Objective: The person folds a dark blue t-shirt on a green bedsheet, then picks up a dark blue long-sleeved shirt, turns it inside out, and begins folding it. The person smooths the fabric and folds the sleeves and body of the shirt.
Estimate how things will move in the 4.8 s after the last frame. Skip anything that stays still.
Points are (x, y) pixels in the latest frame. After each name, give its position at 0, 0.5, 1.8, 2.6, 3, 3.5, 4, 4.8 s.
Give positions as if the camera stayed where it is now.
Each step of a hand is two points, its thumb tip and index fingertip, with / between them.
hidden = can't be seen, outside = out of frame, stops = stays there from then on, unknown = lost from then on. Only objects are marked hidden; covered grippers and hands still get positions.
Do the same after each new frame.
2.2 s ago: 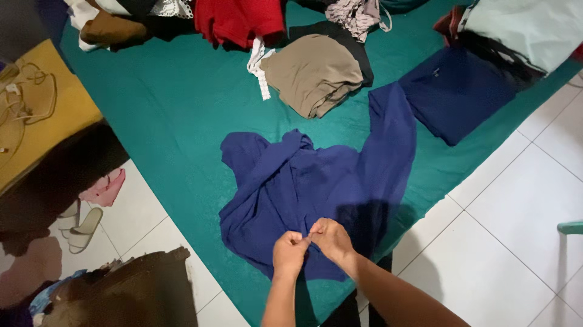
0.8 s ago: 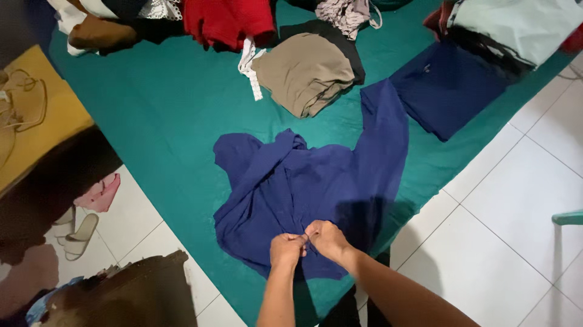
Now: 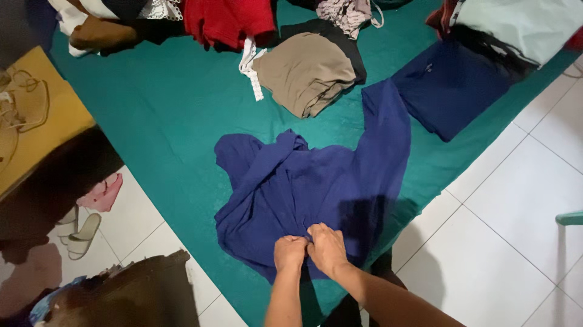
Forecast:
left hand: (305, 239)/(304, 242) (308, 236)/(302, 241) (306, 237)/(308, 243) (305, 237)/(306, 243) (305, 237)/(306, 241) (304, 241)/(303, 242) (303, 241)/(303, 244) (291, 230)/(289, 230)
right hand: (311, 243)/(311, 232) (314, 237)/(312, 232) (309, 239)/(313, 232) (311, 241)/(312, 233) (312, 236)/(313, 229) (313, 236)/(314, 235) (311, 236)/(308, 236) (303, 224)/(303, 225)

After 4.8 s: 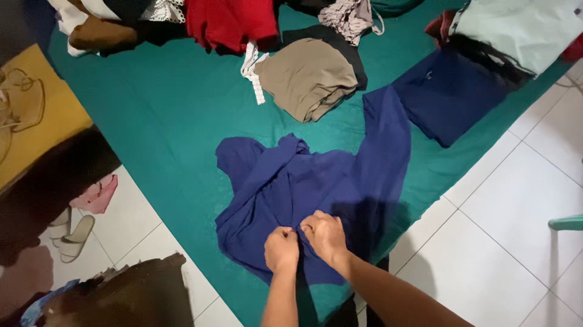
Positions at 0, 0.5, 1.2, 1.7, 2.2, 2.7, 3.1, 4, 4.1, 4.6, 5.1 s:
left hand: (292, 232)/(289, 232) (295, 234)/(293, 232) (296, 230)/(295, 228) (297, 230)/(297, 228) (301, 227)/(300, 234) (304, 228)/(304, 234) (300, 228)/(298, 232) (300, 231)/(301, 233) (299, 231)/(299, 233) (299, 229)/(299, 230) (245, 250)/(221, 265)
right hand: (304, 226)/(304, 227) (306, 229)/(306, 227) (306, 224)/(309, 224) (307, 225)/(309, 223) (301, 239)/(303, 230) (309, 228)/(311, 222) (306, 231)/(308, 225) (310, 227)/(310, 222) (308, 228)/(307, 226) (306, 222)/(306, 230) (340, 292)/(340, 260)

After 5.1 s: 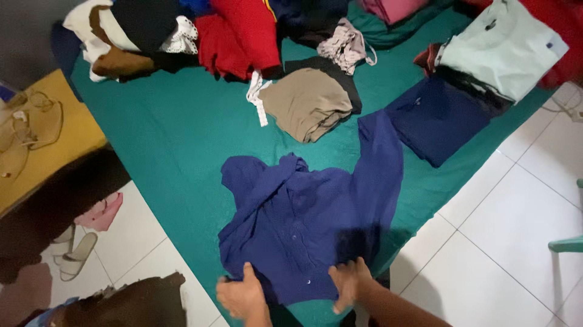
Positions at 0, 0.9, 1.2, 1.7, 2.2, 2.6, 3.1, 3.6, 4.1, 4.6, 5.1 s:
dark blue long-sleeved shirt: (308, 223) (285, 215) (290, 196) (317, 174) (321, 141) (374, 42) (328, 163) (326, 184) (321, 183) (314, 172) (315, 160)
left hand: (248, 265)/(223, 281) (186, 225)/(207, 216) (42, 241)/(75, 199) unknown
right hand: (340, 310)/(340, 277) (372, 208)/(366, 177) (530, 76)/(528, 59) outside outside outside outside unknown

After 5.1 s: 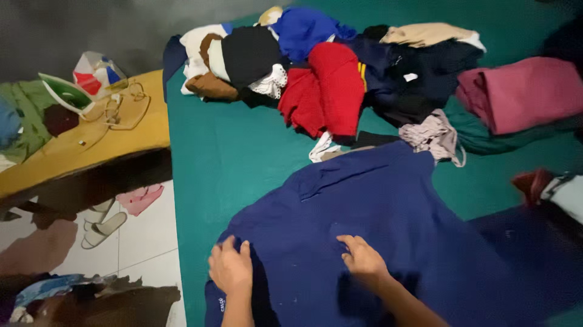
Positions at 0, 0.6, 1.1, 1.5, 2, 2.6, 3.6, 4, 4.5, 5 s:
dark blue long-sleeved shirt: (351, 241) (341, 240) (332, 239) (330, 234) (338, 231) (339, 233) (336, 238) (333, 233) (332, 244) (337, 257)
left hand: (245, 243)/(231, 238) (190, 224)/(185, 226) (205, 233)/(198, 233) (188, 234)/(184, 236) (197, 242)/(194, 245) (198, 247)/(194, 251) (211, 253)/(206, 256) (214, 254)/(205, 258) (209, 264)/(193, 272) (130, 249)/(141, 247)
right hand: (344, 254)/(339, 237) (330, 245)/(327, 231) (337, 212)/(334, 200) (343, 181)/(340, 177) (384, 179)/(377, 165) (428, 157)/(436, 155) (403, 198)/(412, 182) (414, 195)/(414, 181) (427, 209)/(437, 210) (506, 182)/(508, 181)

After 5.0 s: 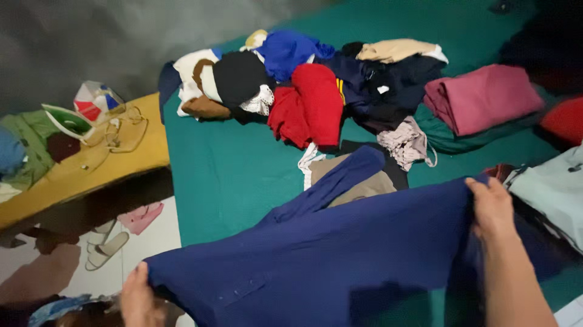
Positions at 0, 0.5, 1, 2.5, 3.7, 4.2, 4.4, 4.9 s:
dark blue long-sleeved shirt: (328, 259) (280, 237) (127, 36) (302, 268) (301, 253) (309, 277) (307, 305) (314, 297)
left hand: (141, 263)/(150, 261) (118, 211)/(128, 210) outside (184, 314)/(174, 309) (217, 317)/(234, 320) outside/(188, 326) outside (233, 285)/(224, 278)
right hand: (466, 181)/(470, 181) (403, 154)/(403, 156) outside (478, 322)/(482, 316) (418, 282)/(420, 286) (474, 291)/(477, 296) outside (476, 278)/(477, 279)

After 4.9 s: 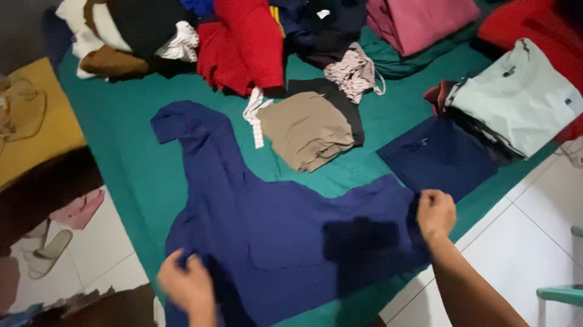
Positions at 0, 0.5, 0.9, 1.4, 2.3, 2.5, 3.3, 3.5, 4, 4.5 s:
dark blue long-sleeved shirt: (282, 245) (309, 226) (317, 212) (295, 219) (295, 234) (287, 234) (258, 237) (282, 236) (284, 231) (298, 227)
left hand: (192, 258)/(179, 254) (295, 191)/(291, 176) (299, 177)/(295, 173) (296, 213)/(293, 210) outside outside (155, 319)/(152, 315) (159, 316)/(156, 313) (253, 242)/(252, 233) (277, 240)/(279, 232)
right hand: (425, 192)/(425, 193) (399, 166)/(398, 163) (407, 151)/(405, 146) (374, 197)/(368, 191) (260, 261)/(263, 250) (256, 242)/(264, 239) (239, 174)/(239, 171) (278, 185)/(276, 182) (399, 221)/(399, 214) (396, 205)/(401, 195)

